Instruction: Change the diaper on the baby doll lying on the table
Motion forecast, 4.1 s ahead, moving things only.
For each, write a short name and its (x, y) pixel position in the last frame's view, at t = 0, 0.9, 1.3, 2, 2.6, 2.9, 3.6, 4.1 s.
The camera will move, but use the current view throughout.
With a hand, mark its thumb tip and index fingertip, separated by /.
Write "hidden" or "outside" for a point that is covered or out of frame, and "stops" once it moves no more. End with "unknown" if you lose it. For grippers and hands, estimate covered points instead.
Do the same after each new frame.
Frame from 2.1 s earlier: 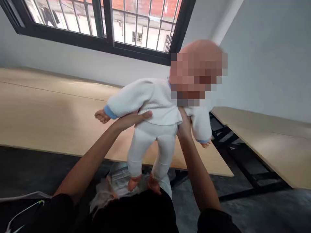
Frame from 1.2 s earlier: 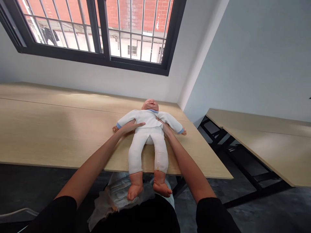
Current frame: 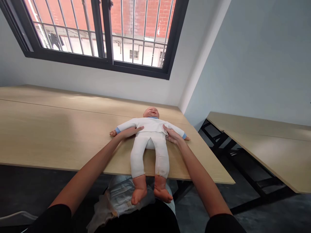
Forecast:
left hand: (145, 129)/(142, 132) (142, 138)/(138, 134) (141, 136)/(135, 136) (137, 136)/(135, 133) (135, 135)/(135, 132) (135, 135)/(131, 134) (140, 138)/(138, 137) (136, 136)/(132, 133)

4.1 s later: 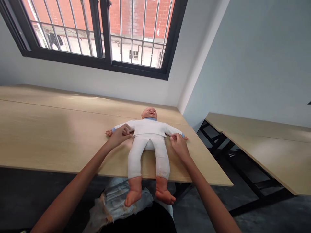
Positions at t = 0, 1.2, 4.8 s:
white printed diaper: (118, 202) (97, 214) (148, 171)
left hand: (134, 138)/(130, 135) (82, 188)/(83, 187) (151, 103)/(165, 104)
right hand: (172, 138)/(172, 140) (184, 159)/(184, 162) (159, 148)/(157, 145)

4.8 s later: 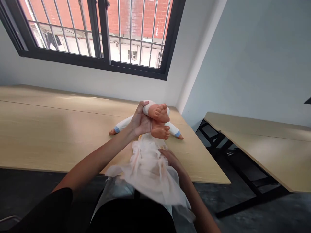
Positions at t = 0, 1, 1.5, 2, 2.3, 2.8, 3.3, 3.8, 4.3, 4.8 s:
white printed diaper: (147, 170) (143, 173) (155, 169) (164, 166) (164, 169) (148, 171) (165, 168) (150, 162) stops
left hand: (150, 102)/(164, 104) (151, 101)/(166, 104) (146, 116)/(161, 119) (137, 140)/(154, 142) (140, 146)/(154, 148) unknown
right hand: (158, 146)/(156, 144) (136, 153)/(140, 140) unknown

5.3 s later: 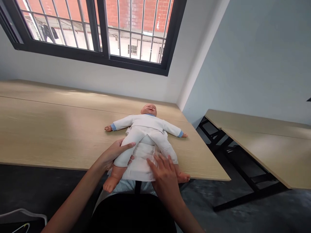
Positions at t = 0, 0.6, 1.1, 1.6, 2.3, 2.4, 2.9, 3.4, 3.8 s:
white printed diaper: (143, 160) (143, 137) (148, 136) (150, 138) (149, 139) (149, 140) stops
left hand: (139, 143)/(135, 142) (133, 143)/(133, 141) (136, 140)/(136, 134) (160, 142)/(164, 132) (157, 139)/(155, 116) (157, 139)/(155, 116) (156, 132)/(158, 128) (159, 142)/(160, 134) (160, 142)/(159, 134)
right hand: (153, 172)/(146, 161) (141, 119)/(142, 123) (150, 123)/(149, 126) (160, 119)/(158, 122) (159, 129)/(158, 127) (160, 127)/(157, 124) (169, 119)/(169, 126) (164, 126)/(165, 125) (165, 139)/(167, 137)

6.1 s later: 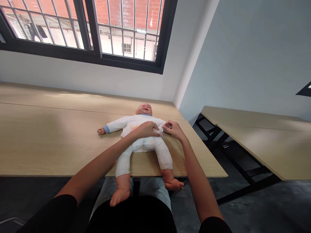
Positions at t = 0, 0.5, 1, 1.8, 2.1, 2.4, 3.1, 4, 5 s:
left hand: (161, 135)/(156, 135) (160, 135)/(157, 131) (154, 125)/(155, 123) (145, 136)/(148, 134) (124, 133)/(123, 131) (127, 137)/(125, 135) (125, 133)/(120, 126) (123, 126)/(120, 128) (127, 126)/(124, 128)
right hand: (162, 127)/(164, 127) (169, 124)/(173, 126) (151, 130)/(151, 131) (152, 139)/(148, 129) (152, 133)/(149, 128) (132, 126)/(129, 124) (129, 130)/(127, 127) (130, 127)/(128, 127) (138, 131)/(135, 123)

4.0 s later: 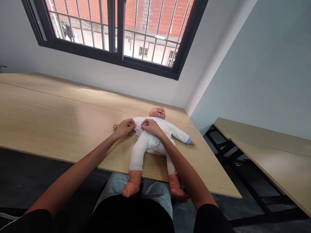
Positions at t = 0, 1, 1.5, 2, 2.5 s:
left hand: (137, 126)/(134, 127) (142, 126)/(139, 128) (154, 134)/(152, 136) (157, 144)/(157, 136) (157, 148)/(159, 136)
right hand: (143, 128)/(141, 127) (151, 133)/(149, 124) (146, 143)/(150, 126) (158, 144)/(160, 133) (157, 148)/(164, 129)

